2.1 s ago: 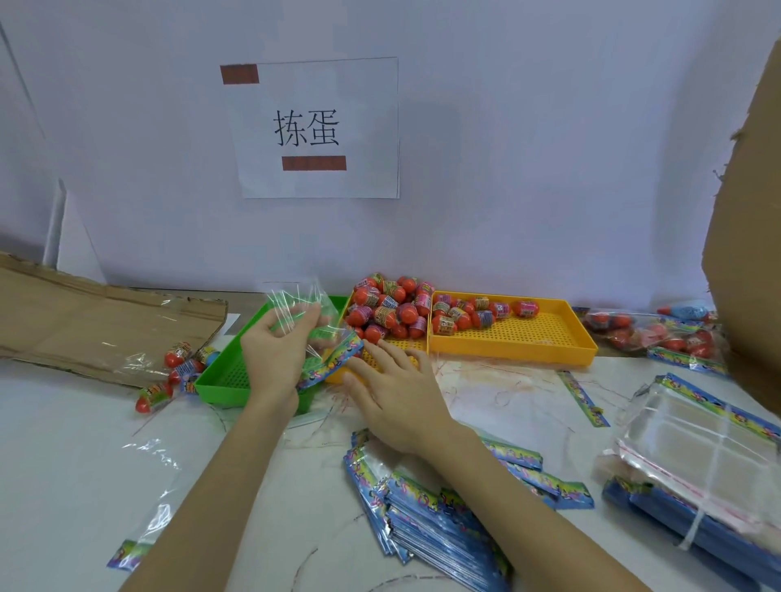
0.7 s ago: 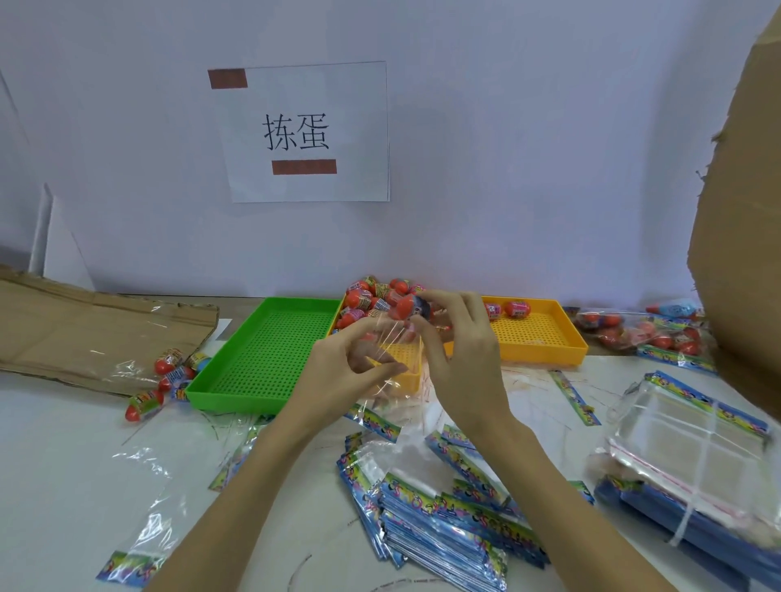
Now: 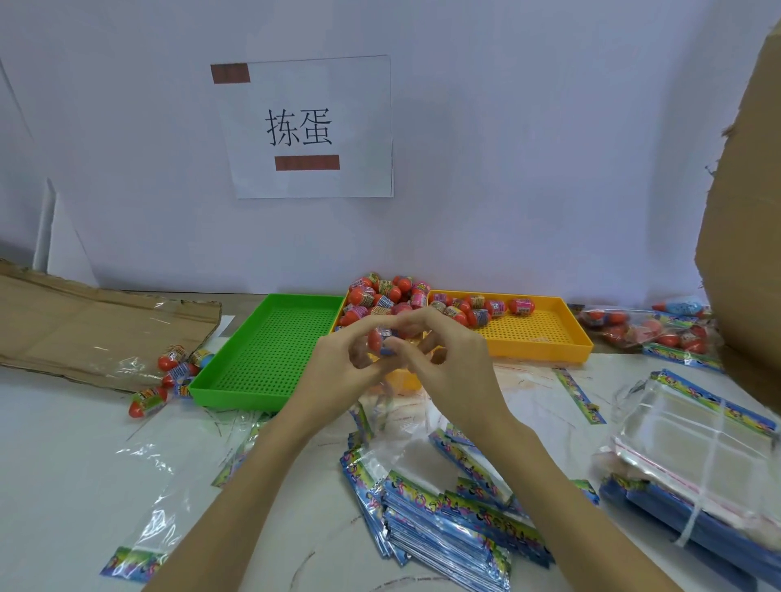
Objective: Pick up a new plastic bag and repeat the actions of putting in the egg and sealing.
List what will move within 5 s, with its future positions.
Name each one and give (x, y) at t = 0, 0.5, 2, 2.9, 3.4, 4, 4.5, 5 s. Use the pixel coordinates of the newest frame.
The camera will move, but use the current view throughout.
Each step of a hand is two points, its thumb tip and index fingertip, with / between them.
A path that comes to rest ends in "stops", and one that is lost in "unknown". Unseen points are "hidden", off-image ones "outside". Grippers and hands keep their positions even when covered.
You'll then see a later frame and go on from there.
clear plastic bag with colorful header: (381, 391) (373, 404) (380, 380) (365, 337) (363, 343) (378, 359) (384, 361) (383, 364)
red toy egg with blue wrapper: (382, 341) (368, 355) (370, 350) (342, 343) (334, 349) (357, 362) stops
red toy egg with pink wrapper: hidden hidden hidden hidden (416, 311) (414, 310) (403, 320) (386, 346)
left hand: (407, 355)/(408, 323) (394, 361)/(398, 332) (397, 358)/(397, 333) (373, 343)/(347, 305) (370, 353)/(351, 306) (401, 364)/(379, 314) (402, 372)/(391, 321) (402, 368)/(395, 322)
right hand: (394, 336)/(393, 323) (382, 353)/(377, 340) (394, 339)/(400, 327) (408, 326)/(388, 298) (408, 316)/(417, 298) (415, 326)/(420, 294) (416, 328)/(409, 296) (398, 354)/(390, 326)

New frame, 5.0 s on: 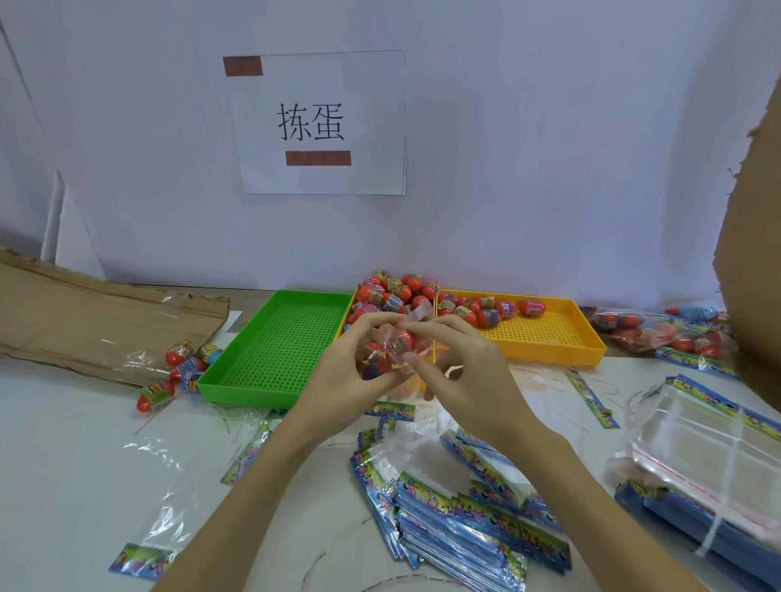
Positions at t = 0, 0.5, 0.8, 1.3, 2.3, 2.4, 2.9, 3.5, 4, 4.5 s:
clear plastic bag with colorful header: (395, 364) (395, 370) (396, 368) (398, 360) (390, 358) (371, 344) (351, 332) (372, 347) (402, 377) (405, 384)
red toy egg with blue wrapper: (372, 363) (374, 370) (377, 372) (376, 362) (366, 373) (349, 357) (336, 352) (349, 359) (384, 388) (387, 390)
red toy egg with pink wrapper: (399, 345) (393, 364) (400, 370) (402, 357) (389, 376) (372, 357) (363, 350) (376, 361) (410, 394) (411, 397)
red toy egg with purple wrapper: (417, 342) (417, 342) (417, 342) (417, 342) (417, 342) (417, 342) (417, 340) (457, 332) (454, 303) (422, 339)
left hand: (414, 367)/(407, 321) (426, 388)/(418, 340) (416, 385)/(411, 338) (412, 371)/(404, 321) (385, 345)/(387, 334) (366, 330)/(363, 318) (347, 324)/(339, 308) (364, 334)/(366, 319) (410, 364)/(406, 337) (416, 363)/(413, 333)
right hand: (410, 353)/(403, 324) (400, 364)/(390, 342) (412, 354)/(407, 356) (414, 349)/(409, 336) (444, 321)/(434, 321) (459, 312)/(444, 313) (415, 341)/(409, 324) (447, 330)/(447, 317) (461, 312)/(455, 281) (426, 337)/(432, 305)

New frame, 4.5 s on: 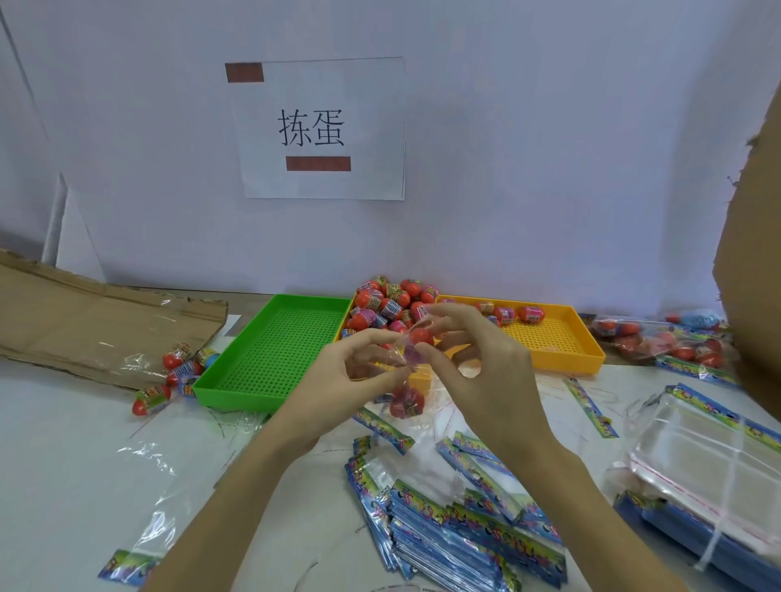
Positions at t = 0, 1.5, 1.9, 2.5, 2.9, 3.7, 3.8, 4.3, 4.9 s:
clear plastic bag with colorful header: (400, 391) (358, 376) (334, 342) (346, 355) (386, 367) (401, 383) (401, 385) (389, 397) (407, 392)
red toy egg with blue wrapper: (382, 397) (342, 393) (325, 367) (336, 377) (372, 397) (371, 408) (371, 410) (371, 418) (389, 405)
red toy egg with pink wrapper: (406, 404) (368, 393) (352, 356) (361, 367) (399, 393) (415, 402) (416, 402) (402, 428) (415, 422)
red toy egg with purple wrapper: (417, 345) (355, 373) (317, 330) (319, 346) (340, 356) (387, 379) (387, 381) (386, 394) (412, 387)
red toy egg with pink wrapper: hidden hidden hidden (406, 341) (437, 317) (415, 355) (412, 363) (418, 390) (432, 382)
left hand: (412, 369)/(410, 339) (368, 343)/(365, 329) (341, 322)/(339, 322) (361, 331)/(349, 327) (400, 357)/(384, 340) (424, 374)/(416, 338) (429, 374)/(417, 338) (407, 349)/(399, 331) (413, 366)/(414, 335)
right hand: (422, 344)/(428, 311) (443, 344)/(421, 338) (382, 344)/(361, 332) (408, 337)/(399, 325) (454, 315)/(444, 295) (428, 349)/(418, 339) (427, 350)/(413, 343) (413, 381)/(415, 373) (401, 403)/(411, 370)

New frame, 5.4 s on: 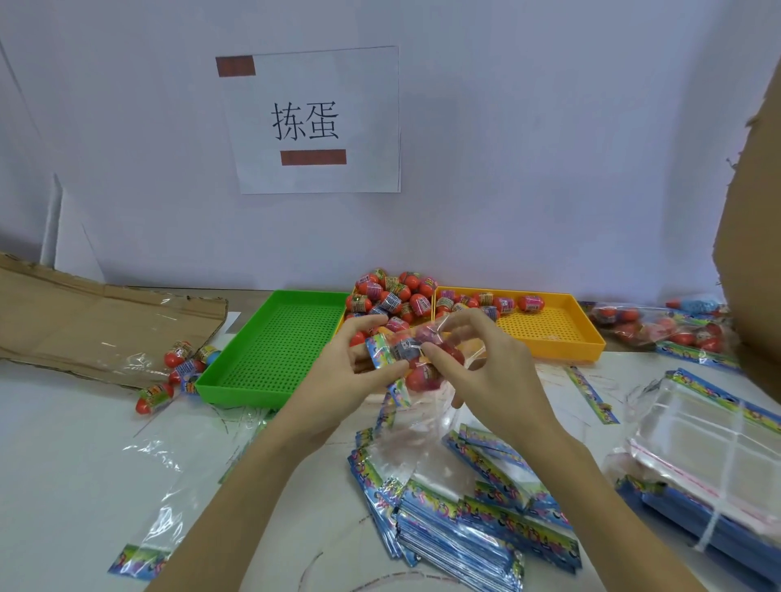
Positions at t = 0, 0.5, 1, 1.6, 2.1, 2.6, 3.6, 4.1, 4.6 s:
clear plastic bag with colorful header: (411, 355) (399, 345) (397, 346) (393, 361) (396, 370) (400, 376) (395, 379) (383, 382) (394, 388)
red toy egg with blue wrapper: (404, 349) (388, 333) (388, 333) (387, 355) hidden hidden (381, 392) (367, 402) hidden
red toy egg with pink wrapper: (422, 378) (388, 366) (391, 366) (388, 384) (397, 394) (403, 401) (409, 401) (395, 410) (399, 415)
red toy egg with purple wrapper: (427, 338) (417, 330) (417, 329) (409, 339) (409, 344) (409, 353) (385, 370) (374, 374) (389, 378)
red toy egg with pink wrapper: (449, 358) (424, 362) (423, 361) (420, 368) (423, 374) (426, 379) (412, 371) (403, 380) (412, 386)
left hand: (404, 367)/(394, 323) (382, 355)/(381, 344) (381, 344)/(392, 324) (380, 347)/(389, 343) (406, 357)/(389, 354) (422, 370)/(405, 333) (388, 346)/(366, 342) (380, 329)/(381, 336) (391, 326)/(398, 325)
right hand: (427, 344)/(441, 330) (440, 339)/(429, 324) (426, 342)/(424, 322) (419, 342)/(408, 321) (425, 346)/(408, 328) (426, 343)/(404, 340) (434, 342)/(420, 327) (451, 327)/(435, 310) (421, 332)/(419, 323)

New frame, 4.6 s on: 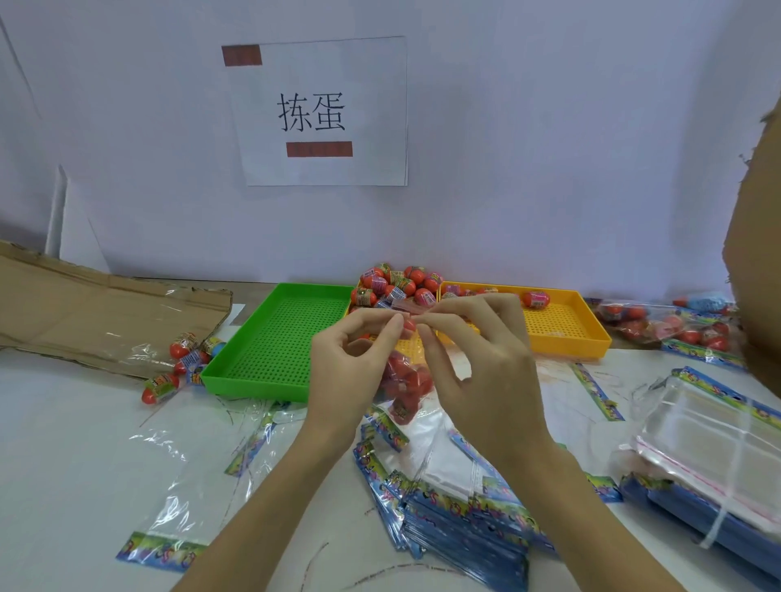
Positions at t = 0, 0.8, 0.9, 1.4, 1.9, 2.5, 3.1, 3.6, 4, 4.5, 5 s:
clear plastic bag with colorful header: (400, 381) (413, 393) (413, 393) (414, 393) (387, 368) (391, 370) (377, 369) (394, 395) (389, 386) (389, 386) (380, 396)
red toy egg with pink wrapper: (405, 408) (416, 410) (414, 411) (416, 412) (403, 393) (407, 395) (389, 394) (395, 418) (384, 415) (380, 415) (373, 424)
red toy egg with purple wrapper: (395, 371) hidden hidden hidden (378, 363) (382, 364) (367, 363) (390, 385) (382, 373) (379, 373) (379, 383)
red toy egg with pink wrapper: (419, 380) (429, 381) (427, 381) (428, 382) (403, 361) (408, 363) (392, 365) (408, 404) (400, 390) (396, 392) (393, 402)
thin adhesive backing strip: hidden hidden hidden (438, 336) (475, 356) (446, 372) (454, 354) (445, 353) (438, 368) stops
left hand: (397, 320)/(405, 318) (414, 338)/(426, 328) (413, 338)/(425, 329) (416, 339)/(430, 331) (363, 320)/(379, 317) (370, 321)/(385, 317) (358, 319)/(376, 322) (415, 341)/(431, 344) (399, 330)/(409, 325) (397, 329)/(411, 320) (404, 337)/(418, 326)
right hand: (429, 326)/(426, 317) (435, 329)/(437, 319) (435, 330)/(437, 320) (448, 332)/(453, 331) (511, 326)/(513, 334) (458, 352)/(440, 350) (474, 324)/(452, 339) (448, 321)/(443, 348) (437, 345)/(428, 348) (424, 358)/(409, 355) (433, 344)/(414, 353)

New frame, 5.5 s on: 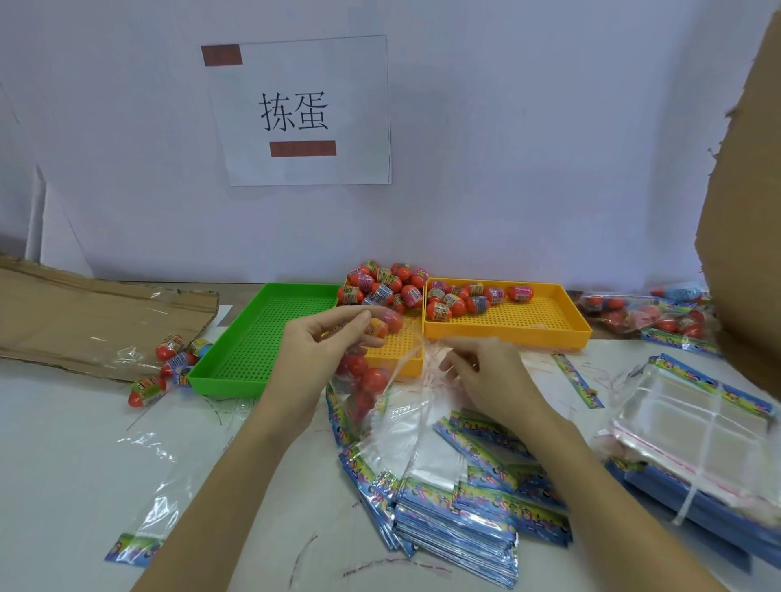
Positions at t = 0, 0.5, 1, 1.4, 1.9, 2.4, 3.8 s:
clear plastic bag with colorful header: (362, 381) (361, 377) (382, 356) (418, 356) (414, 371) (408, 363) (406, 368)
red toy egg with blue wrapper: hidden hidden (368, 378) (411, 378) (400, 388) (398, 379) (395, 383)
red toy egg with pink wrapper: (359, 406) (359, 402) (397, 379) (440, 374) (431, 392) (430, 382) (424, 382)
red toy egg with purple wrapper: (355, 365) (351, 365) (369, 355) (400, 350) (401, 359) (391, 342) (389, 355)
red toy egg with pink wrapper: (375, 381) (371, 376) (394, 351) (424, 343) (425, 363) (423, 346) (415, 354)
left hand: (370, 315)/(385, 311) (355, 316)/(371, 313) (350, 294)/(369, 294) (390, 331)/(390, 322) (397, 341)/(393, 337) (410, 349)/(400, 326) (375, 323)/(378, 317)
right hand: (455, 352)/(442, 339) (438, 339)/(427, 332) (409, 337)/(407, 336) (442, 318)/(437, 315) (419, 338)/(405, 359) (408, 355)/(397, 355) (433, 332)/(426, 331)

